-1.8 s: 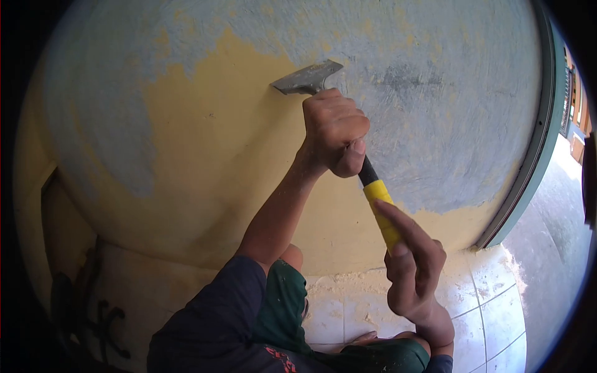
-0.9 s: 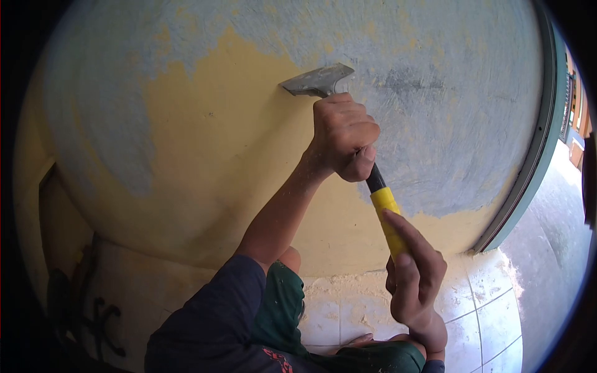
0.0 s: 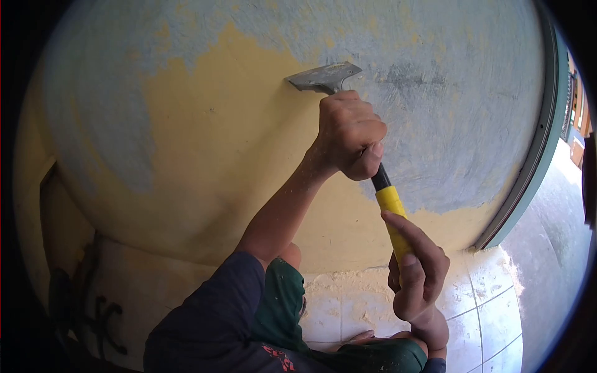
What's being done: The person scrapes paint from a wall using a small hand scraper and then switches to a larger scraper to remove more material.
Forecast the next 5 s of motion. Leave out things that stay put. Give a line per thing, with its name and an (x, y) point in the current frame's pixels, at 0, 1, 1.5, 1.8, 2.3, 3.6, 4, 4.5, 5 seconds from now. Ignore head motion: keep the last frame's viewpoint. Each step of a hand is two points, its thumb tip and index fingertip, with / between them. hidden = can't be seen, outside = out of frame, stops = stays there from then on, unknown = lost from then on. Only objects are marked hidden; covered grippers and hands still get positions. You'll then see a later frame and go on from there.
long paint scraper with black shaft and yellow grip: (378, 173) (349, 200) (348, 206) (346, 209) (342, 205) (344, 212) (340, 201) (346, 215) (342, 194)
left hand: (380, 149)/(356, 143) (355, 180)/(334, 172) (354, 190)/(333, 177) (352, 194)/(338, 178) (347, 188)/(333, 171) (349, 197)/(331, 181) (346, 183)/(330, 167) (352, 196)/(333, 181) (348, 175)/(329, 162)
right hand: (408, 254)/(389, 214) (373, 281)/(358, 261) (356, 294)/(353, 276) (355, 288)/(351, 280) (351, 284)/(344, 280) (352, 293)/(347, 288) (349, 281)/(346, 280) (356, 297)/(352, 294) (354, 281)/(351, 279)

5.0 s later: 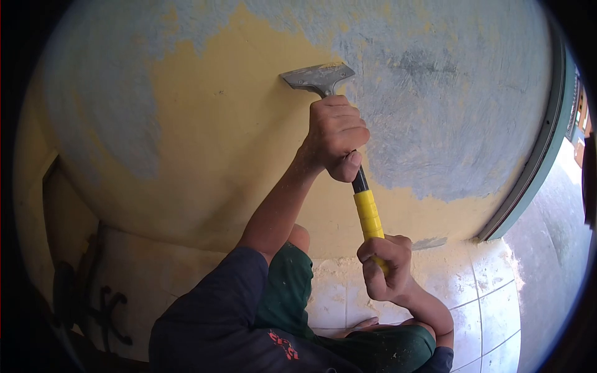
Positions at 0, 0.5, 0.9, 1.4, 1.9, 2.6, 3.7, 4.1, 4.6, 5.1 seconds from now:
long paint scraper with black shaft and yellow grip: (357, 176) (362, 173) (358, 175) (391, 232) (391, 235) (423, 221) (418, 199) (373, 182) (370, 174) (369, 169)
left hand: (364, 157)/(344, 144) (368, 152)/(346, 139) (365, 156)/(345, 142) (388, 215)/(361, 203) (405, 242)/(383, 248) (430, 207)/(417, 228) (439, 194)/(401, 184) (383, 179)/(366, 151) (378, 172)/(366, 142) (377, 157)/(361, 140)
right hand: (367, 265)/(365, 263) (373, 262)/(371, 262) (371, 263)/(368, 262) (408, 350)/(400, 293) (473, 194)/(449, 199) (472, 86)/(448, 110) (436, 237)/(432, 226) (404, 240)/(387, 233) (395, 227)/(369, 220) (396, 236)/(383, 202)

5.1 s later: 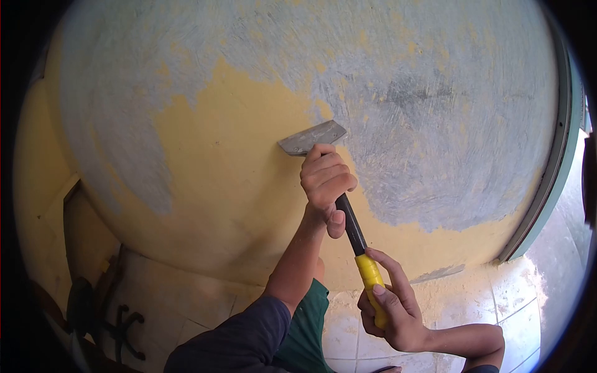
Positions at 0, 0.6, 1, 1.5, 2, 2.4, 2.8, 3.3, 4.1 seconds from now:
long paint scraper with black shaft and yellow grip: (349, 222) (344, 215) (347, 210) (345, 216) (344, 224) (346, 225) (344, 225) (330, 203) (349, 267)
left hand: (349, 213)/(345, 189) (339, 205)/(339, 178) (344, 207)/(339, 172) (343, 215)/(340, 185) (342, 218)/(338, 190) (345, 217)/(341, 196) (341, 210)/(338, 192) (324, 181)/(319, 166) (344, 263)/(358, 218)
right hand: (375, 289)/(367, 252) (362, 282)/(353, 244) (373, 280)/(358, 244) (365, 283)/(352, 248) (364, 293)/(353, 255) (367, 286)/(357, 254) (367, 282)/(359, 251) (356, 264)/(349, 225) (339, 366)/(323, 319)

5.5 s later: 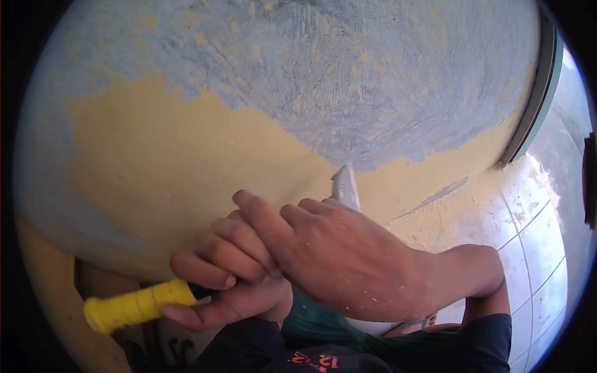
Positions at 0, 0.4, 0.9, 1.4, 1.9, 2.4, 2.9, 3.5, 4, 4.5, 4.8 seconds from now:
long paint scraper with black shaft and yellow grip: (229, 276) (163, 225) (167, 223) (148, 232) (143, 232) (139, 236) (151, 217) (201, 274) (203, 268) (202, 253) (205, 254)
left hand: (158, 309)/(224, 277) (46, 281)/(60, 259) unknown
right hand: (292, 268)/(264, 204) (205, 214)/(206, 200) (174, 197)/(207, 192) (163, 203)/(189, 204) (146, 203)/(181, 203) (138, 201)/(177, 200) (160, 198)/(189, 194) (441, 306)/(447, 300) (418, 371)/(423, 362) outside/(446, 370) outside/(450, 371)

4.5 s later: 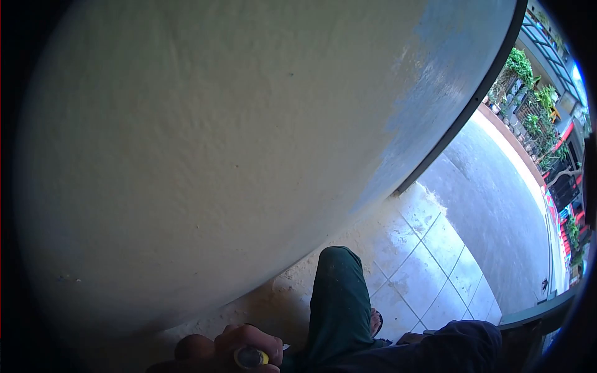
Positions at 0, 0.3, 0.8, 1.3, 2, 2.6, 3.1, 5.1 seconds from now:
long paint scraper with black shaft and yellow grip: (261, 354) (263, 354) (293, 355) (321, 355) outside (475, 350) (466, 338) (441, 352)
left hand: outside/(269, 354) (275, 370)/(269, 351) outside/(297, 349) unknown
right hand: (423, 349)/(417, 346) (427, 347)/(419, 345) (385, 351)/(378, 352) (315, 365)/(306, 320) (356, 368)/(344, 333) (409, 339)/(346, 303) (391, 319)/(335, 284) (374, 298)/(326, 263)

